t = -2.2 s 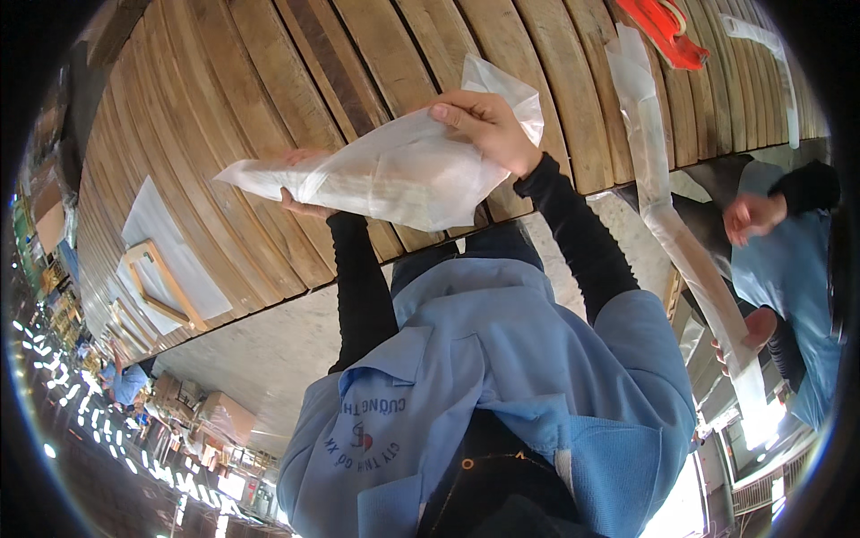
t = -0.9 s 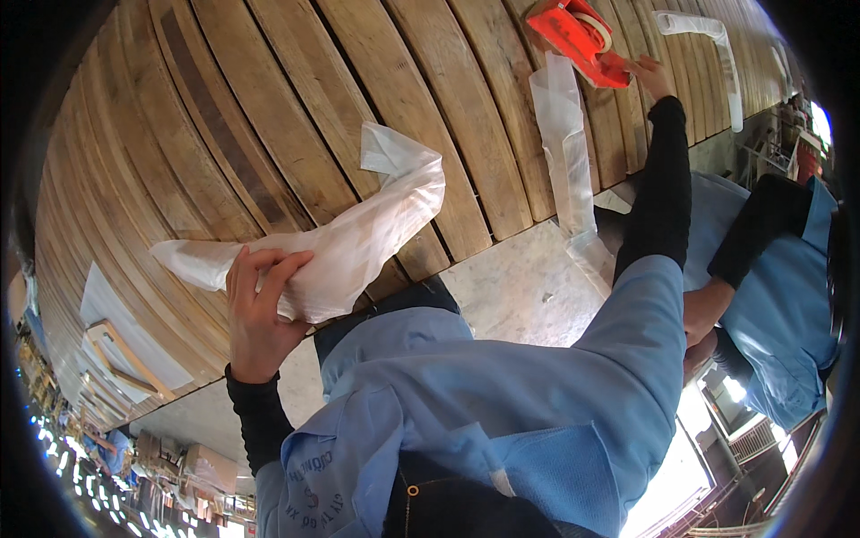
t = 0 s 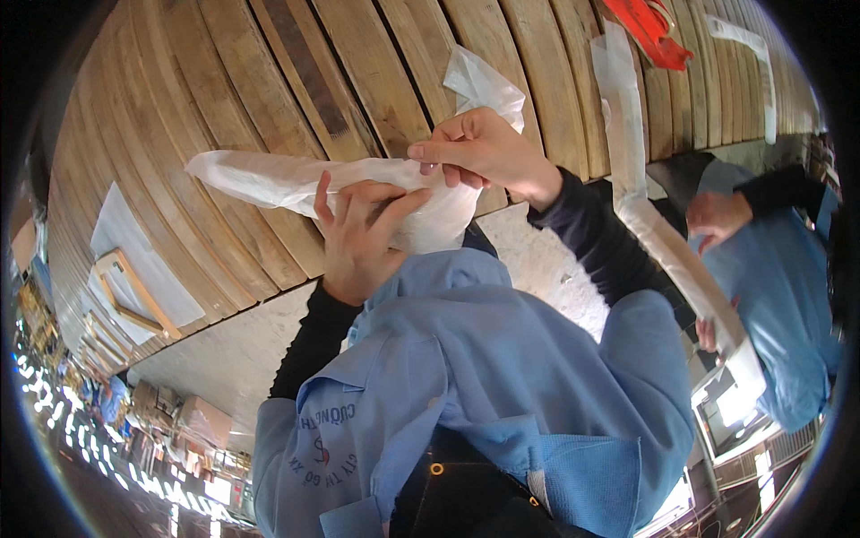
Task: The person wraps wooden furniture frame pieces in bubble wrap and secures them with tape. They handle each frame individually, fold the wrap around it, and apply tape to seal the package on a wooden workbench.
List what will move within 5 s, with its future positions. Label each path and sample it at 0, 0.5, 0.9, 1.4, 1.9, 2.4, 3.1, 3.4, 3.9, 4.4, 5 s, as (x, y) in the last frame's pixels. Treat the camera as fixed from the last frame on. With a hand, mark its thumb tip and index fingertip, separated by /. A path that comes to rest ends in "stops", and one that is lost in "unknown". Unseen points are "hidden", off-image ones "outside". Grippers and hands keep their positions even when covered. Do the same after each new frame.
foam-wrapped L-shaped frame package: (383, 188) (381, 201) (392, 22) outside stops
red tape dispenser: (649, 30) (649, 30) (649, 30) (638, 11) (591, 111) (284, 365) (165, 381) (143, 381) (118, 347) (102, 335) (102, 335)
L-shaped wooden frame piece: (107, 289) (107, 289) (107, 289) (107, 289) (107, 289) (107, 289) (107, 289) (107, 289) (107, 289) (107, 289) (120, 330)
left hand: (406, 235)/(423, 197) (414, 234)/(431, 189) (415, 48)/outside (289, 107)/(270, 85) (320, 288)/(310, 287) (333, 340)/(330, 335) (284, 371)/(287, 368) (263, 361)/(267, 358) (194, 392)/(194, 389) (184, 374)/(183, 370) (133, 341)/(131, 337)
right hand: (423, 150)/(433, 174) (482, 231)/(511, 247) (535, 156)/(534, 164) (632, 29)/(665, 16) (588, 101)/(625, 75) (282, 317)/(287, 278) (159, 365)/(147, 346) (136, 369)/(128, 352) (112, 345)/(112, 329) (107, 329)/(105, 313) (141, 338)/(133, 329)

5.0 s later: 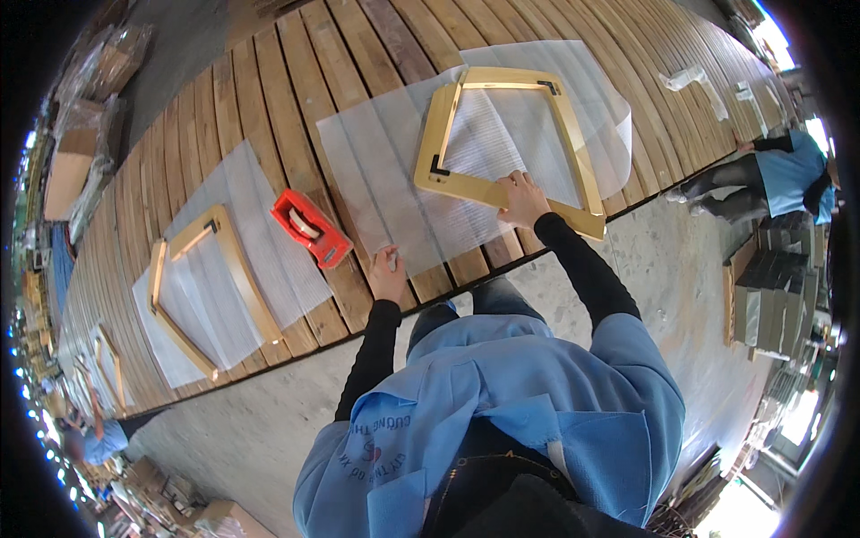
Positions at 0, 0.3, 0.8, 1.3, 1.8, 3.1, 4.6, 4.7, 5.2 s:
L-shaped wooden frame piece: (457, 186) (444, 149) (404, 27) (399, 56) (395, 47) stops
L-shaped wooden frame piece: (564, 114) (564, 114) (564, 114) (564, 114) (559, 98) (629, 107) (575, 163) (573, 170) (568, 173)
white foam wrap sheet: (410, 175) (410, 175) (410, 175) (410, 175) (418, 182) (480, 178) (472, 213) (466, 217) (466, 226)
white foam wrap sheet: (558, 121) (558, 121) (558, 121) (558, 121) (558, 121) (558, 121) (558, 121) (558, 121) (569, 158)
left hand: (400, 258)/(396, 251) (450, 149)/(454, 143) (400, 48)/(398, 25) (384, 56)/(390, 53) (506, 211)/(500, 179) (536, 141)/(506, 133) (545, 183)/(553, 160) (536, 192)/(547, 167) (530, 202)/(544, 176)
right hand: (502, 213)/(500, 189) (499, 199)/(490, 173) (551, 134)/(549, 128) (584, 174)/(569, 162) (598, 178)/(580, 170) (690, 70)/(673, 67) (569, 211)/(562, 197) (571, 221)/(562, 205) (563, 167)/(564, 147)

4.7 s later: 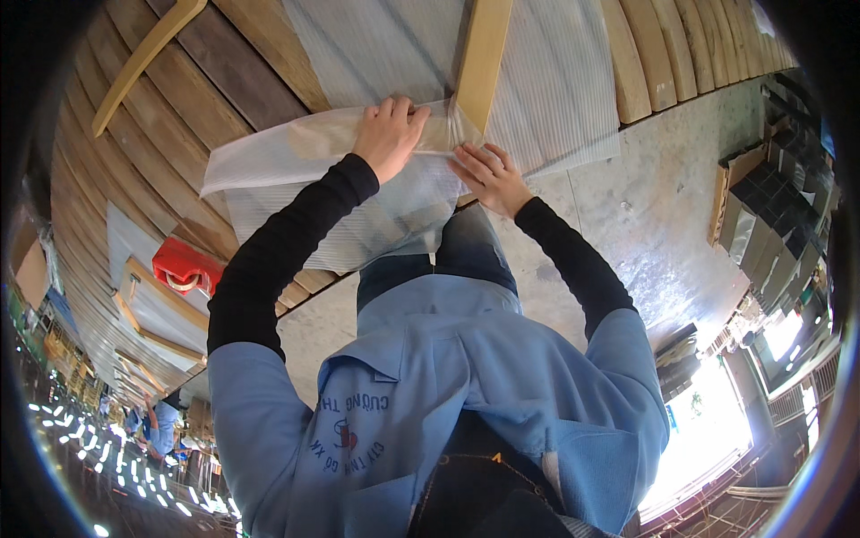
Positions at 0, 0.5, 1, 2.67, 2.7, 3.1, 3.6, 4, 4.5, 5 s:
L-shaped wooden frame piece: (155, 44) (155, 44) (155, 44) (155, 44) (155, 44) (155, 44) (185, 22) (116, 47) (328, 147) (323, 175)
L-shaped wooden frame piece: (464, 124) (441, 149) (414, 131) (389, 125) (389, 126) (386, 119) (412, 64) (381, 129) (351, 156) (334, 184)
white foam wrap sheet: (336, 182) (334, 210) (319, 214) (293, 211) (292, 215) (291, 202) (273, 225) (287, 202) (296, 216) (298, 224)
white foam wrap sheet: (504, 74) (476, 80) (454, 79) (480, 31) (476, 33) (487, 61) stops
left hand: (412, 150)/(425, 109) (389, 192)/(408, 148) (373, 170)/(379, 127) (427, 181)/(414, 130) (427, 183)/(412, 134) (420, 167)/(408, 131) (415, 176)/(415, 138) (411, 172)/(413, 136) (428, 166)/(415, 135) (390, 273)/(381, 248)
right hand: (472, 183)/(454, 167) (461, 97)/(461, 62) (412, 83)/(398, 60) outside outside (280, 46)/(276, 37) (170, 64)/(157, 37) (130, 61)/(119, 34) (368, 16)/(391, 22) (355, 115)/(395, 81)

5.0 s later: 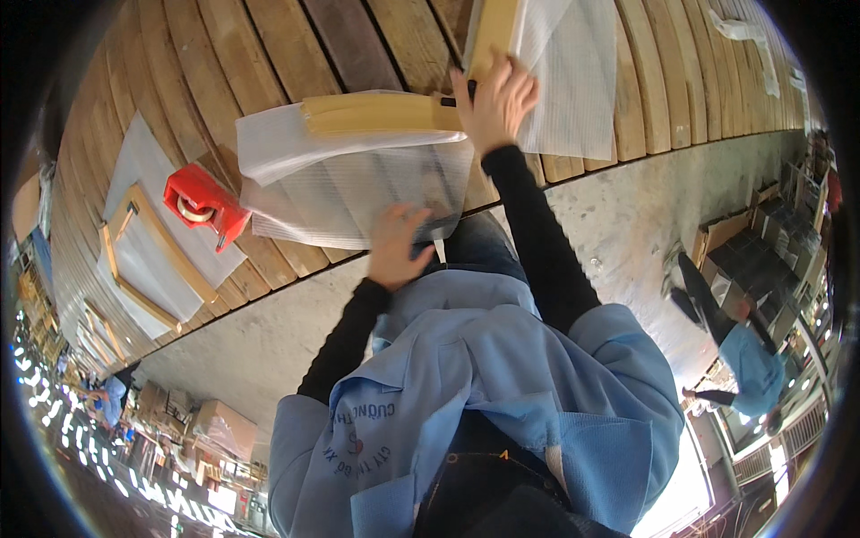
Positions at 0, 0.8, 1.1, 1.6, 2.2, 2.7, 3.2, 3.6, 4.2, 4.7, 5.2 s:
L-shaped wooden frame piece: (423, 114) (412, 118) (428, 98) (274, 141) (273, 221) (231, 157) (224, 246) (267, 250) (277, 229) (295, 227) (289, 227)
L-shaped wooden frame piece: (410, 139) (444, 127) (450, 113) hidden hidden (309, 90) (237, 133) (246, 145) (292, 208) (305, 210) (295, 215)
white foam wrap sheet: (352, 175) (379, 85) (299, 97) (197, 143) (356, 213) (330, 272) (282, 236) (297, 267) (300, 289) (300, 290) (308, 302)
left hand: (434, 245)/(432, 217) (395, 18)/(391, 12) (331, 47)/(315, 39) (80, 247)/(54, 215) (305, 198)/(284, 181) (307, 216)/(256, 226) (326, 225)/(261, 225) (345, 235)/(307, 240) (357, 238)/(315, 246) (363, 241)/(316, 242) (348, 238)/(298, 233)
right hand: (449, 83)/(495, 65) (399, 153)/(384, 110) (401, 128)/(403, 91) (321, 175)/(338, 127) (376, 175)/(376, 130) (299, 207)/(300, 194) (217, 203)/(234, 199) (214, 242)/(226, 239) (248, 222)/(264, 209) (315, 242)/(324, 219) (288, 196)/(284, 183)

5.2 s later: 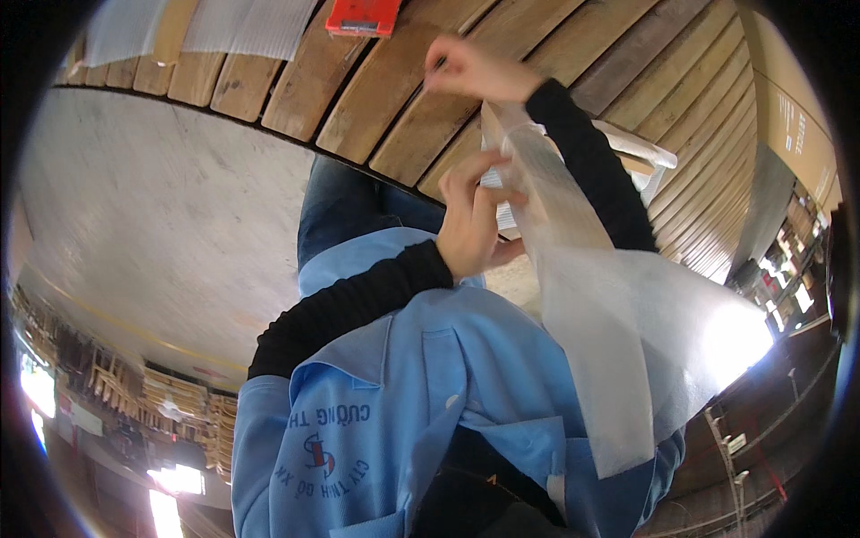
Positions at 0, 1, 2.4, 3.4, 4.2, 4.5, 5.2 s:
L-shaped wooden frame piece: (531, 175) (573, 106) (592, 134) (580, 136) (575, 124) (604, 144) (598, 145)
L-shaped wooden frame piece: (544, 175) (567, 93) (576, 130) (565, 126) (563, 121) (595, 144) (591, 149)
white foam wrap sheet: (618, 323) outside (578, 65) (543, 58) (532, 39) (556, 35) (603, 74)
white foam wrap sheet: (625, 161) (625, 161) (549, 161) (543, 160) (560, 95) (582, 108) (615, 47)
left hand: (534, 228)/(523, 185) (448, 189)/(464, 198) (527, 94)/(588, 89) (502, 75)/(554, 77) (483, 248)/(461, 215) (614, 135)/(620, 101) (584, 104)/(569, 71)
right hand: (452, 86)/(445, 63) (659, 162)/(651, 170) (482, 136)/(514, 134) (550, 195)/(560, 216) (518, 54)/(552, 50) (473, 100)/(483, 80) (701, 38)/(704, 30)

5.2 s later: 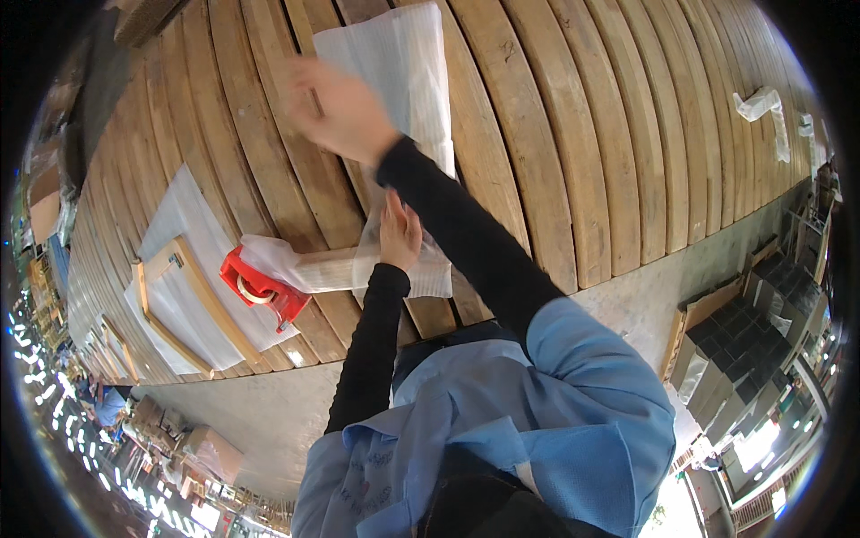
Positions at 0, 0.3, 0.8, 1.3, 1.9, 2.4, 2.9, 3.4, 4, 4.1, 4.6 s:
L-shaped wooden frame piece: (417, 249) (428, 247) (402, 265) (436, 289) (432, 271) (412, 265) (397, 260) (423, 237) (434, 253) (425, 253) (398, 260)
L-shaped wooden frame piece: (417, 258) (428, 258) (402, 274) (437, 295) (433, 277) (412, 271) (398, 265) (426, 241) (436, 257) (427, 258) (398, 265)
white foam wrap sheet: (316, 269) (314, 264) (294, 290) (312, 299) (313, 281) (299, 242) (289, 250) (331, 204) (360, 220) (347, 223) (298, 246)
white foam wrap sheet: (396, 114) (414, 136) (367, 149) (585, 275) (571, 276) (462, 201) (454, 179) (471, 186) (478, 188) (482, 187) (467, 188)
left hand: (413, 204)/(396, 184) (410, 174)/(419, 181) (416, 258)/(412, 211) (456, 307)/(451, 255) (457, 298)/(423, 241) (447, 256)/(425, 211) (449, 216)/(434, 190) (465, 214)/(454, 187) (469, 221)/(461, 191) (470, 225)/(457, 194) (451, 224)/(433, 194)
right hand: (302, 113)/(307, 81) (430, 142)/(457, 143) (409, 233)/(408, 177) (483, 241)/(459, 246) (525, 272)/(512, 244) (454, 226)/(478, 206) (405, 222)/(418, 208) (281, 315)/(295, 310) (317, 326)/(329, 321) (316, 332)/(325, 325) (470, 239)/(467, 233)

